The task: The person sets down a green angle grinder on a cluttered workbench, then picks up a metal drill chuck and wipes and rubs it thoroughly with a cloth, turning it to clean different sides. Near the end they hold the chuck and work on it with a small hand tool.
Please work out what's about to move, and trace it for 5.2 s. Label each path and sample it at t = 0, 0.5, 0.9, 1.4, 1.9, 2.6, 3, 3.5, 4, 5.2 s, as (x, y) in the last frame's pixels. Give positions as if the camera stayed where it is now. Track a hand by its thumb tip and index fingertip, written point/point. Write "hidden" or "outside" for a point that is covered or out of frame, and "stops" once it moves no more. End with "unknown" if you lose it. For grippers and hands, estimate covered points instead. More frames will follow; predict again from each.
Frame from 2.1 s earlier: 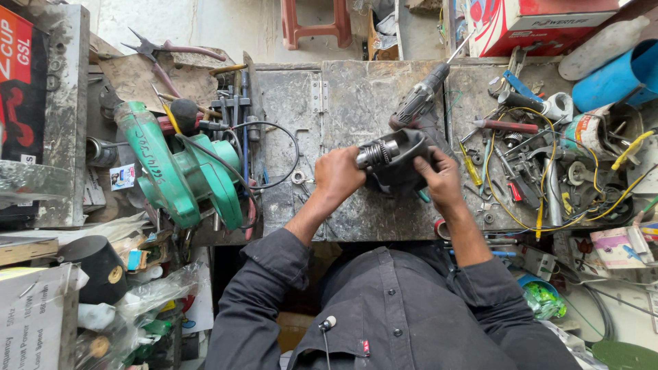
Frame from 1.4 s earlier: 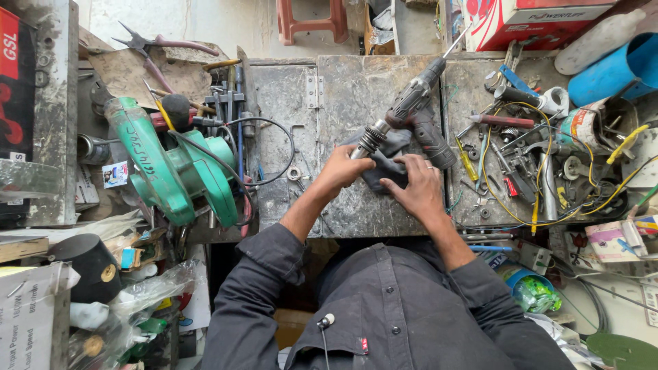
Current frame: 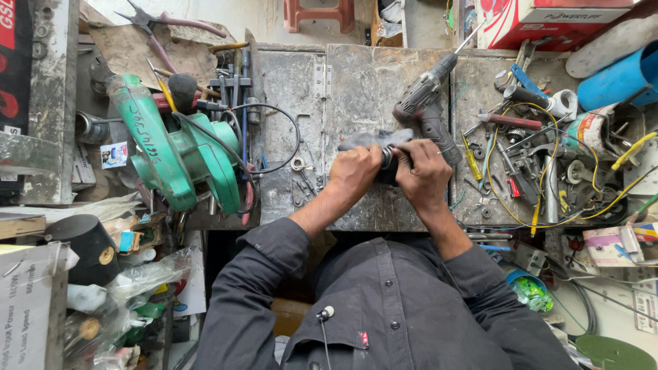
metal drill chuck with spring: (381, 158) (364, 144) (376, 135) (391, 144) (389, 149) (373, 134) (387, 142) (390, 143) (381, 137) (387, 143)
dark grey cloth: (387, 164) (399, 158) (399, 154) (407, 156) (405, 162) (393, 172) (392, 177) (391, 178) (391, 178) (395, 180)
left hand: (367, 159)/(367, 158) (351, 150)/(351, 146) (377, 149)/(377, 149) (390, 164)/(388, 131) (387, 164)/(387, 136) (375, 152)/(366, 127) (384, 161)/(390, 145) (384, 159)/(388, 138) (387, 166)/(384, 128) (393, 168)/(391, 130)
right hand: (396, 150)/(399, 148) (434, 116)/(439, 117) (415, 154)/(417, 147) (403, 159)/(409, 153) (402, 160)/(408, 155) (417, 157)/(421, 154) (405, 158)/(409, 151) (404, 162)/(408, 158) (403, 165)/(407, 159) (408, 171)/(405, 164)

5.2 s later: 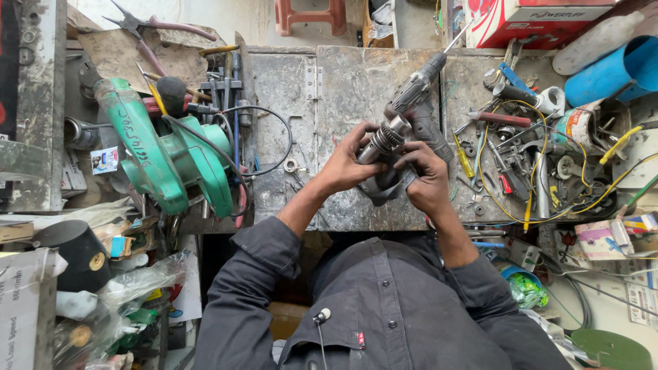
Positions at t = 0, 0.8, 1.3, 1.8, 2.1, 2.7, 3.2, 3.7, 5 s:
metal drill chuck with spring: (379, 143) (374, 139) (374, 143) (384, 150) (385, 154) (385, 157) (375, 140) (386, 151) (374, 139)
left hand: (386, 168)/(383, 130) (375, 166)/(372, 133) (371, 165)/(368, 134) (374, 176)/(378, 145) (381, 177)/(380, 143) (370, 173)/(382, 150) (368, 157)/(366, 136) (380, 169)/(379, 135) (375, 162)/(371, 135)
right hand: (401, 170)/(398, 163) (382, 167)/(386, 158) (393, 164)/(399, 159) (394, 165)/(399, 158) (394, 168)/(400, 161) (399, 159)/(405, 155) (413, 159)/(415, 157) (397, 161)/(402, 155) (409, 164)/(417, 156)

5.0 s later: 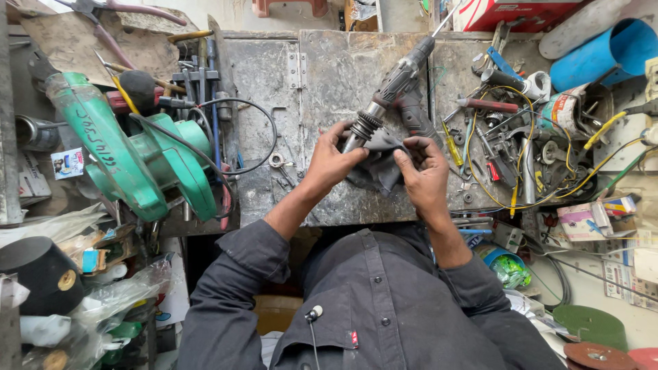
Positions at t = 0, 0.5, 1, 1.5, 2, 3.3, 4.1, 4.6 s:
metal drill chuck with spring: (362, 128) (373, 139) (376, 141) (379, 136) (379, 139) (358, 144) (368, 149) (373, 150)
left hand: (364, 152)/(358, 124) (372, 160)/(364, 129) (369, 160)/(369, 130) (372, 156)/(378, 135) (371, 156)/(388, 128) (363, 148)/(368, 144) (371, 162)/(376, 146) (368, 166)/(364, 144)
right hand: (398, 154)/(405, 145) (390, 151)/(395, 146) (388, 150)/(393, 143) (386, 149)/(388, 141) (411, 133)/(415, 129) (379, 153)/(385, 147) (384, 158)/(389, 153) (383, 162)/(388, 157)

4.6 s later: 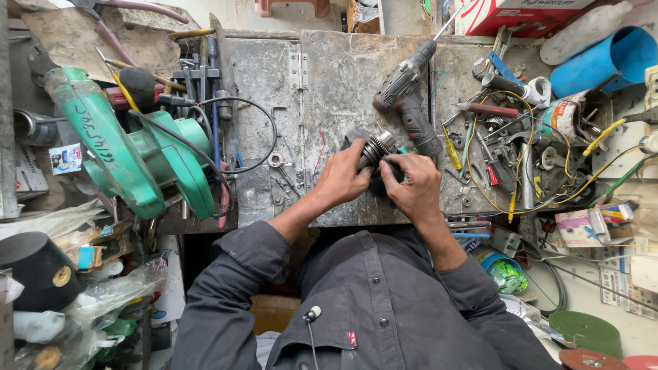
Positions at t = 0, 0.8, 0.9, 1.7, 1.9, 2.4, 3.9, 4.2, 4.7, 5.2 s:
metal drill chuck with spring: (372, 152) (373, 149) (373, 150) (371, 153) (373, 154) (372, 159) (350, 134) (354, 131) (346, 140) (343, 140)
dark grey cloth: (375, 173) (373, 169) (373, 169) (373, 172) (376, 172) (373, 173) (404, 150) (392, 156) (379, 160) (382, 153)
left hand: (367, 168)/(364, 146) (361, 167)/(362, 149) (361, 169)/(360, 152) (371, 166)/(355, 154) (370, 167)/(355, 152) (372, 166)/(357, 153) (369, 153)/(347, 133) (360, 142)/(359, 139) (334, 118)/(356, 143) (326, 118)/(359, 139)
right hand: (383, 164)/(387, 159) (382, 166)/(384, 160) (382, 168)/(383, 160) (378, 162)/(382, 158) (378, 161)/(383, 157) (377, 150)/(387, 150) (444, 123)/(441, 134) (432, 124)/(426, 129) (374, 172)/(388, 154) (399, 154)/(403, 149)

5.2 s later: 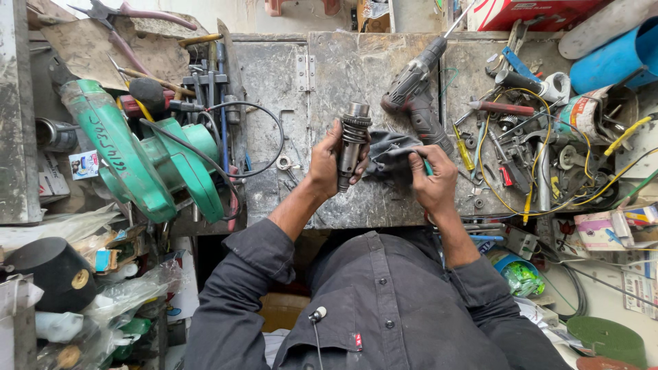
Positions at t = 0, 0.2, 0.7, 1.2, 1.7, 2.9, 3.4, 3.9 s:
metal drill chuck with spring: (352, 141) (358, 143) (371, 139) (365, 138) (364, 138) (367, 140) (363, 135) (367, 133)
left hand: (334, 119)/(367, 140) (343, 125)/(374, 140) (386, 160)/(380, 137) (386, 158)/(379, 131) (386, 158)/(378, 135) (368, 158)/(364, 128) (373, 146)/(364, 128) (376, 146)/(368, 125)
right hand: (409, 154)/(413, 150) (415, 153)/(419, 151) (411, 150)/(420, 150) (402, 155)/(405, 147) (385, 165)/(389, 156) (378, 154)/(381, 145) (457, 128)/(461, 123) (467, 146)/(479, 131)

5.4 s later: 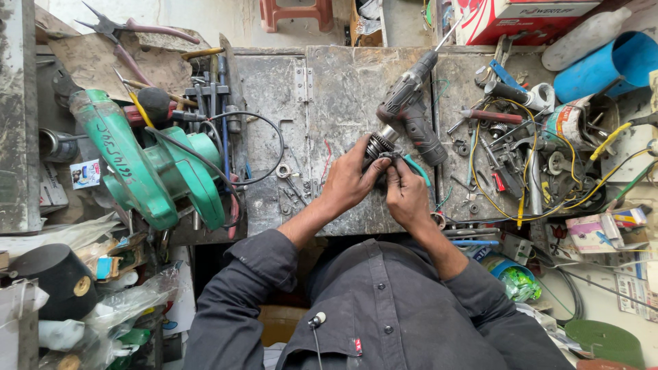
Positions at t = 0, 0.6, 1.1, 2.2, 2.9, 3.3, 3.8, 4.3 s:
metal drill chuck with spring: (376, 149) (377, 148) (372, 150) (362, 159) (362, 152) (364, 153) (348, 140) (337, 139)
dark grey cloth: (383, 173) (383, 173) (383, 173) (383, 173) (392, 169) (393, 167) (382, 159) (386, 168)
small yellow screwdriver: (396, 162) (394, 165) (393, 164) (393, 164) (424, 161) (413, 167) hidden hidden
left hand: (387, 161)/(372, 132) (383, 161)/(367, 135) (384, 160)/(367, 139) (349, 137)/(379, 159) (376, 159)/(377, 150) (386, 170)/(378, 151) (371, 152)/(359, 136) (359, 147)/(347, 137)
right hand: (390, 166)/(388, 167) (387, 164)/(386, 165) (387, 167)/(385, 166) (396, 169)/(388, 164) (417, 163)/(410, 163) (414, 155)/(403, 159) (394, 168)/(397, 165) (409, 168)/(396, 183)

